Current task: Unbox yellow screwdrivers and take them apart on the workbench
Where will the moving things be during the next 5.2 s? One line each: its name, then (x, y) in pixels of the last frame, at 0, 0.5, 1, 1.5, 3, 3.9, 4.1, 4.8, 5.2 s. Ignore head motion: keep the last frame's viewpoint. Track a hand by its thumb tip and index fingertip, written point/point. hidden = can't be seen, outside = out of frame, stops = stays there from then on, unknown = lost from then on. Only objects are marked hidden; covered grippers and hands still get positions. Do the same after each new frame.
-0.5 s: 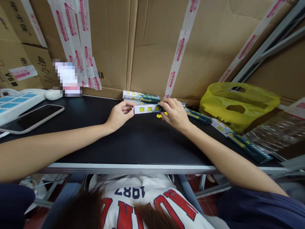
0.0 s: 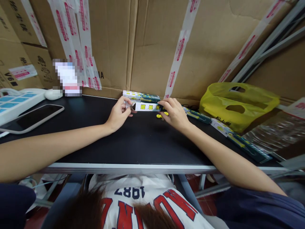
white and green screwdriver box: (159, 107) (161, 104) (160, 105) (159, 106) (159, 108) (159, 108) (157, 109) (163, 105) (168, 102)
left hand: (132, 109)/(132, 105) (135, 106)/(134, 110) (127, 102)/(130, 103) (134, 106)/(133, 105) (133, 115)/(135, 108) (135, 117)/(137, 111) (135, 118)/(137, 113) (129, 117)/(135, 108) (125, 115)/(131, 105)
right hand: (161, 112)/(157, 104) (162, 110)/(160, 102) (161, 111)/(158, 103) (160, 112)/(158, 104) (163, 110)/(158, 103) (163, 110)/(156, 103) (162, 112)/(155, 105) (166, 108)/(161, 100) (171, 105)/(166, 98)

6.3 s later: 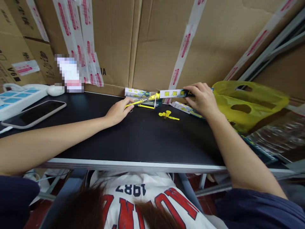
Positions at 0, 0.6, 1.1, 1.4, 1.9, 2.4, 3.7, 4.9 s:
white and green screwdriver box: (185, 93) (192, 95) (192, 112) (191, 111) (195, 112) stops
yellow screwdriver: (142, 101) (145, 103) (147, 106) (148, 107) (150, 105) (147, 111) (144, 116) (141, 119)
yellow screwdriver end cap: (158, 96) (162, 100) (165, 104) (166, 105) (169, 102) hidden (155, 116) (154, 121)
left hand: (133, 106)/(134, 104) (135, 107)/(136, 105) (136, 109)/(138, 108) (137, 109)/(138, 107) (138, 109)/(139, 107) (139, 111)/(139, 112) (141, 118)/(146, 112) (140, 118)/(143, 117)
right hand: (185, 97)/(183, 89) (191, 100)/(192, 92) (190, 114)/(190, 109) (188, 113)/(188, 106) (171, 102)/(166, 104) (164, 102)/(167, 115) (154, 112)/(156, 119) (154, 121)/(155, 122)

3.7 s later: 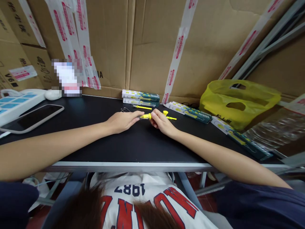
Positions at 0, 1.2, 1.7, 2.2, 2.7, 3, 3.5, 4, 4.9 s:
yellow screwdriver end cap: (152, 116) (151, 122) (151, 121) (151, 121) (151, 122) (151, 122) (151, 122) (151, 123) (154, 118)
left hand: (138, 119)/(143, 113) (137, 120)/(141, 118) (137, 120)/(141, 118) (137, 121)/(141, 119) (137, 121)/(141, 118) (137, 121)/(141, 119) (137, 122)/(141, 119) (136, 121)/(141, 119) (134, 111)/(135, 113)
right hand: (151, 113)/(153, 120) (151, 121)/(152, 123) (149, 119)/(154, 126) (149, 126)/(154, 124) (149, 125)/(152, 124) (150, 121)/(153, 128) (149, 126)/(153, 126) (150, 127)/(154, 125) (152, 117)/(157, 124)

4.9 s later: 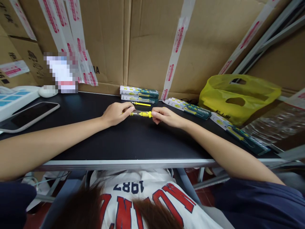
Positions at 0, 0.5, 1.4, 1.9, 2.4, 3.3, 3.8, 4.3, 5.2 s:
left hand: (133, 108)/(133, 110) (136, 116)/(132, 113) (136, 118)/(143, 112) stops
right hand: (151, 114)/(156, 121) (149, 123)/(154, 122) (152, 116)/(155, 121) (151, 117)/(155, 118) (152, 121)/(154, 117) (152, 123)/(155, 116) (152, 119)/(155, 121) (152, 115)/(155, 122) (152, 119)/(155, 122)

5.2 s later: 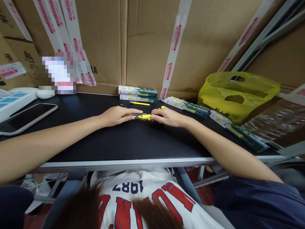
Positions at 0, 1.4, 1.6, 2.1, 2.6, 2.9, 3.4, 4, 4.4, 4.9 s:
yellow screwdriver end cap: (152, 118) (152, 117) (151, 117) (152, 118) (153, 118) (153, 118) (152, 118) (153, 118) (153, 118) (161, 103)
right hand: (150, 118)/(154, 122) (151, 125)/(153, 116) (150, 118)/(153, 120) (151, 125)/(154, 116) (152, 122)/(153, 118) (151, 125)/(153, 117) (152, 121)/(152, 119) (151, 116)/(155, 123) (152, 123)/(154, 117) (161, 103)/(163, 107)

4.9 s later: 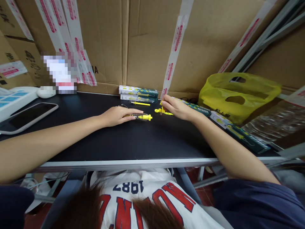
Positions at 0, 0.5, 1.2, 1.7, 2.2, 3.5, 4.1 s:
yellow screwdriver end cap: (162, 103) (168, 114) hidden hidden hidden (167, 114) (167, 114)
right hand: (161, 103)/(163, 107) (170, 116)/(172, 114) (152, 113)/(152, 117) (148, 119)/(147, 113) (147, 116)/(150, 112) (143, 124)/(146, 126) (148, 117)/(148, 119)

